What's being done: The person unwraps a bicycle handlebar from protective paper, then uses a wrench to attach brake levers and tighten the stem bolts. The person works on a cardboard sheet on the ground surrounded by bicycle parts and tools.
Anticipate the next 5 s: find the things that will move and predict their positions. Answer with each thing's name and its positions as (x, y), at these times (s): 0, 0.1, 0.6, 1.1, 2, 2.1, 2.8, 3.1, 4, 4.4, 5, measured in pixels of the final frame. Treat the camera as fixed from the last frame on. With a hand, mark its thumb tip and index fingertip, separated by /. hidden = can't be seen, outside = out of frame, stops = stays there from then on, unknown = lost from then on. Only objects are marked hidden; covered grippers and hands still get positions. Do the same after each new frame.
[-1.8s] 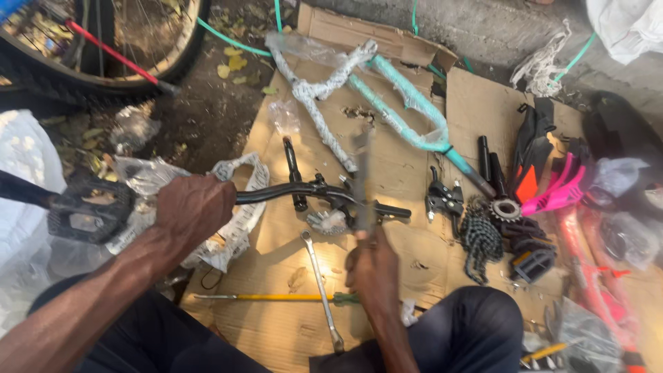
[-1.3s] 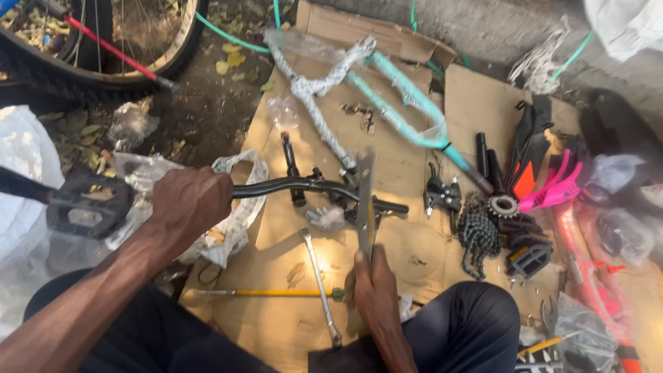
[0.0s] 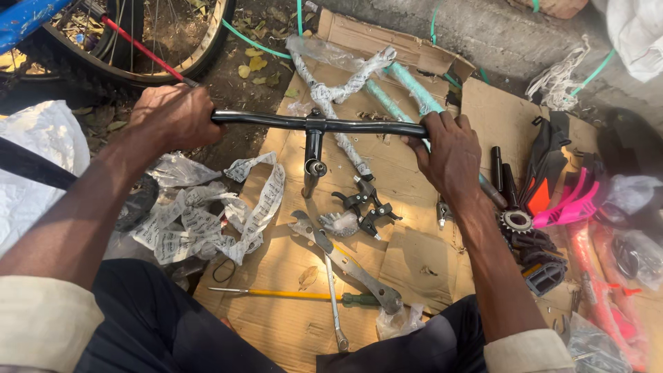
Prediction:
black handlebar with stem: (316, 124) (318, 124) (314, 126) (309, 128) (293, 125) (289, 121) (301, 116) (304, 117) (317, 109) (330, 110) (336, 110)
silver ring wrench: (333, 293) (333, 293) (333, 293) (333, 293) (333, 293) (333, 293) (373, 297) (379, 181) (351, 130) (365, 118) (366, 119)
left hand: (210, 127)/(196, 129) (208, 125)/(197, 127) (274, 161)/(248, 132) (325, 130)/(319, 151) (302, 143)/(292, 108) (298, 130)/(290, 105) (317, 120)/(323, 114) (320, 125)/(311, 124) (330, 86)/(322, 125) (348, 86)/(335, 125) (355, 84)/(340, 122)
right hand: (399, 142)/(423, 130) (395, 145)/(426, 138) (410, 134)/(423, 134) (421, 133)/(419, 135) (401, 152)/(417, 145) (387, 187)/(404, 175) (360, 278)/(357, 276) (352, 178)/(355, 182) (339, 126)/(337, 139) (354, 120)/(350, 149) (355, 122)/(351, 138)

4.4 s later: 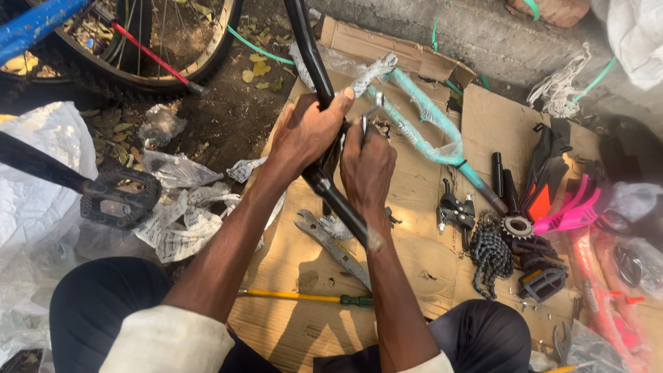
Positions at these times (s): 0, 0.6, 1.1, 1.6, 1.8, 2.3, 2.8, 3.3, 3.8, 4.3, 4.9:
black handlebar with stem: (330, 114) (336, 115) (338, 115) (336, 111) (338, 113) (345, 118) (337, 118) (333, 117) (340, 113) (331, 119) (310, 125)
silver ring wrench: (365, 122) (366, 123) (379, 119) (408, 148) (430, 111) (398, 164) (432, 82) (395, 155) (395, 191) (427, 88) (332, 161)
left hand: (348, 91)/(336, 130) (355, 89)/(341, 126) (358, 93)/(340, 121) (354, 97)/(336, 122) (355, 98)/(337, 124) (361, 114)/(339, 117) (350, 113)/(334, 124) (350, 110)/(332, 126) (359, 112)/(336, 122) (351, 113)/(335, 121) (323, 113)/(308, 134)
right hand: (354, 125)/(350, 153) (355, 126)/(351, 142) (366, 119)/(358, 136) (378, 139)/(375, 148) (367, 142)/(377, 136) (369, 143)/(372, 158) (365, 134)/(369, 129) (360, 139)/(364, 144) (369, 172)/(363, 176) (367, 132)/(366, 130) (331, 156)/(329, 165)

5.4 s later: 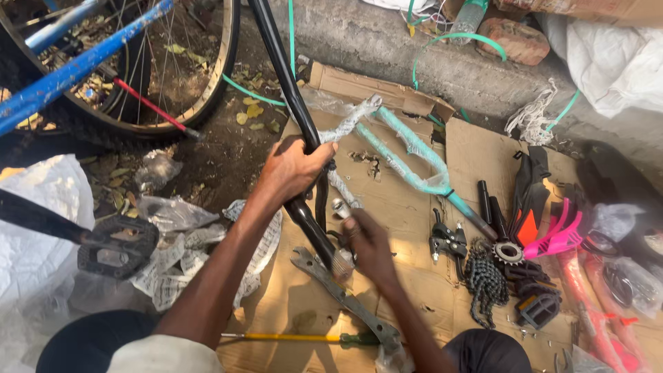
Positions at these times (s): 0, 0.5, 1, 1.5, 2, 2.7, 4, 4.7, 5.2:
black handlebar with stem: (316, 155) (323, 159) (329, 159) (323, 165) (296, 167) (312, 160) (330, 164) (271, 178) (286, 166)
silver ring wrench: (350, 230) (398, 116) (384, 108) (381, 124) (311, 216) (385, 194) (394, 138) (298, 232) (306, 208)
left hand: (330, 146)/(317, 164) (334, 159)/(332, 158) (343, 147)/(328, 164) (334, 157)/(324, 176) (310, 153)/(301, 179) (325, 158)/(327, 153) (340, 155)/(328, 174) (286, 162)/(280, 191) (296, 153)/(285, 183)
right hand: (347, 217)/(341, 214) (364, 175)/(370, 169) (353, 170)/(377, 172) (370, 155)/(397, 120) (312, 221)/(294, 237) (349, 194)/(353, 186) (389, 110)/(415, 120) (294, 239)/(289, 247) (299, 209)/(288, 208)

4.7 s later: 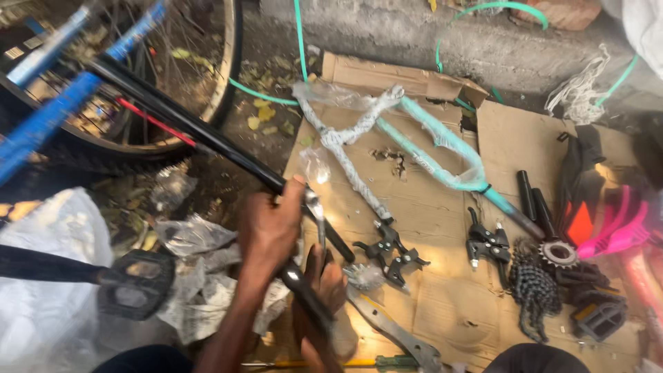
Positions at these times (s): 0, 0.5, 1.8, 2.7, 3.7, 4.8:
black handlebar with stem: (288, 194) (303, 177) (306, 181) (307, 179) (342, 176) (290, 183)
silver ring wrench: (321, 240) (328, 219) (405, 161) (314, 242) (441, 153) (384, 191)
left hand: (303, 176)/(299, 205) (314, 163)/(303, 194) (321, 170)/(303, 198) (322, 166)/(303, 194) (342, 181)/(351, 161) (297, 164)/(279, 194)
right hand: (317, 248)/(313, 256) (321, 221)/(309, 220) (421, 158)/(464, 151) (278, 248)/(284, 256) (384, 193)/(398, 187) (397, 197)/(431, 200)

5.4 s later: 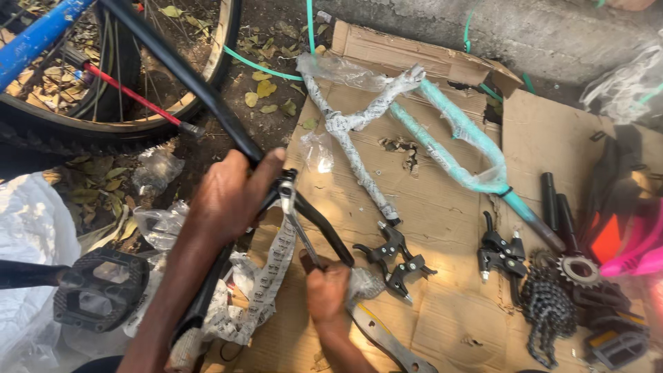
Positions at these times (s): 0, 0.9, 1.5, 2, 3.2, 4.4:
black handlebar with stem: (269, 176) (320, 162) (331, 168) (299, 175) (277, 182) (313, 179)
silver ring wrench: (308, 246) (335, 242) (449, 211) (410, 217) (302, 246) (428, 203)
left hand: (276, 152)/(257, 188) (332, 155)/(313, 169) (350, 153)/(317, 172) (312, 156)/(295, 194) (293, 165)/(281, 173) (327, 166)/(310, 200)
right hand: (304, 255)/(313, 264) (325, 240)/(323, 235) (412, 207)/(394, 204) (419, 221)/(470, 212) (292, 239)/(299, 266) (424, 201)/(484, 206)

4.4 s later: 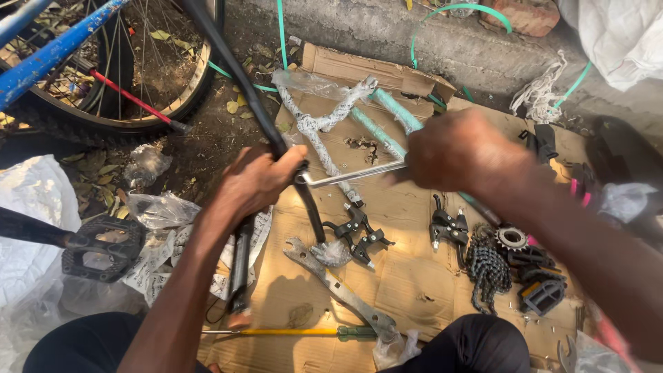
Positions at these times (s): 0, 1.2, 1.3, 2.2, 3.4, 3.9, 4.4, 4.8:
black handlebar with stem: (286, 164) (235, 175) (246, 168) (271, 138) (285, 179) (254, 206) (262, 213) (272, 218)
silver ring wrench: (375, 170) (276, 236) (279, 230) (307, 294) stops
left hand: (297, 151)/(284, 183) (241, 150)/(235, 190) (255, 146)/(246, 185) (288, 122)/(269, 144) (259, 157)/(263, 140) (276, 78)/(277, 81) (288, 89)/(270, 71) (298, 94)/(270, 73)
right hand: (375, 173)/(421, 175) (281, 247)/(281, 252) (279, 239)/(282, 240) (385, 232)/(356, 234) (342, 130)/(338, 124) (303, 154)/(314, 144) (313, 204)/(322, 192) (321, 209)/(323, 208)

